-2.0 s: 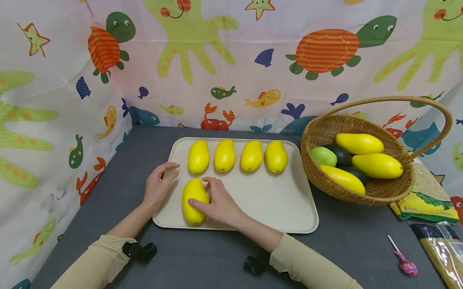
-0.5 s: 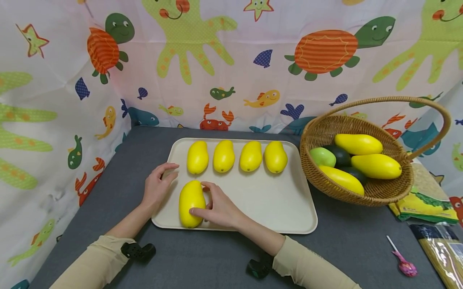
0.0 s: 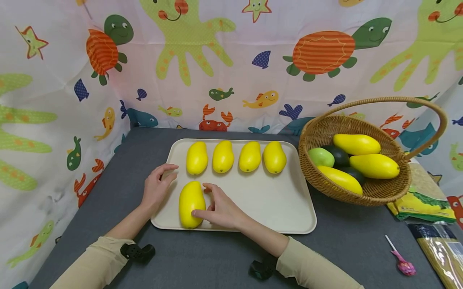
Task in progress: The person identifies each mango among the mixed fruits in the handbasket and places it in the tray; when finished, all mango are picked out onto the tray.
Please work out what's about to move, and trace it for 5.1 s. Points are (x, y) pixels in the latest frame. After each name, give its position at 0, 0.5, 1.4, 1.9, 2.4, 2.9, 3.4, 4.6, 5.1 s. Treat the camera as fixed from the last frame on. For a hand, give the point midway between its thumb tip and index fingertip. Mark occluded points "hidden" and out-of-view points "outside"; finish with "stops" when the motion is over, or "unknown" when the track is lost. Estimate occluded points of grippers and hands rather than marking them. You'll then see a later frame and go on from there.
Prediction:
yellow mango: (374, 166) (374, 166) (374, 166) (376, 165) (376, 164) (343, 156) (291, 179) (229, 204) (225, 206)
right hand: (201, 197) (211, 199) (323, 165) unknown

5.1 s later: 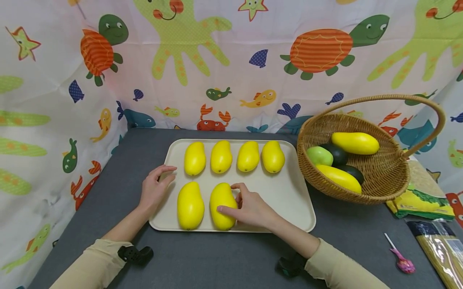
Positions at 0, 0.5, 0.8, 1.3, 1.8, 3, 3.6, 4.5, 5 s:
yellow mango: (355, 143) (355, 143) (355, 143) (355, 143) (355, 143) (357, 142) (345, 148) (288, 188) (266, 203)
right hand: (227, 197) (228, 198) (229, 199) (238, 193) (300, 161) (358, 141) (352, 144) (296, 185) (272, 196)

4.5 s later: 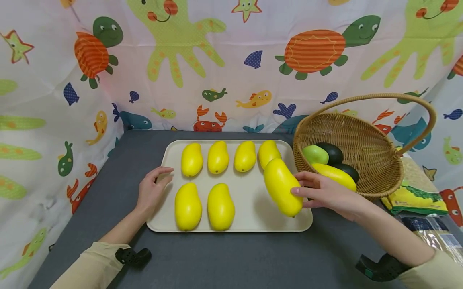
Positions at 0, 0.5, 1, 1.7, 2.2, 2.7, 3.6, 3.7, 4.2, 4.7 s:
yellow mango: (284, 187) (262, 202) (255, 204) (252, 205) stops
right hand: (292, 184) (269, 195) (262, 197) (257, 198) (257, 199) (258, 199) (267, 198) (270, 198) (301, 181) (327, 168)

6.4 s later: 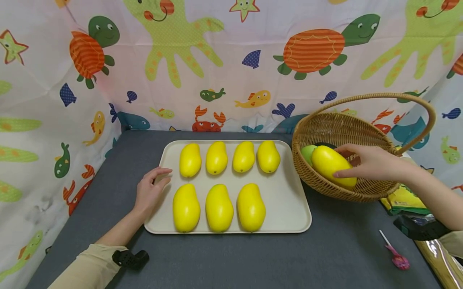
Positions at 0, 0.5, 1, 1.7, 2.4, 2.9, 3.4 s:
yellow mango: (333, 167) (333, 159) (311, 178) (297, 198) (286, 209) (283, 208) hidden
right hand: (333, 163) (335, 153) (316, 169) (296, 186) (285, 192) (283, 191) unknown

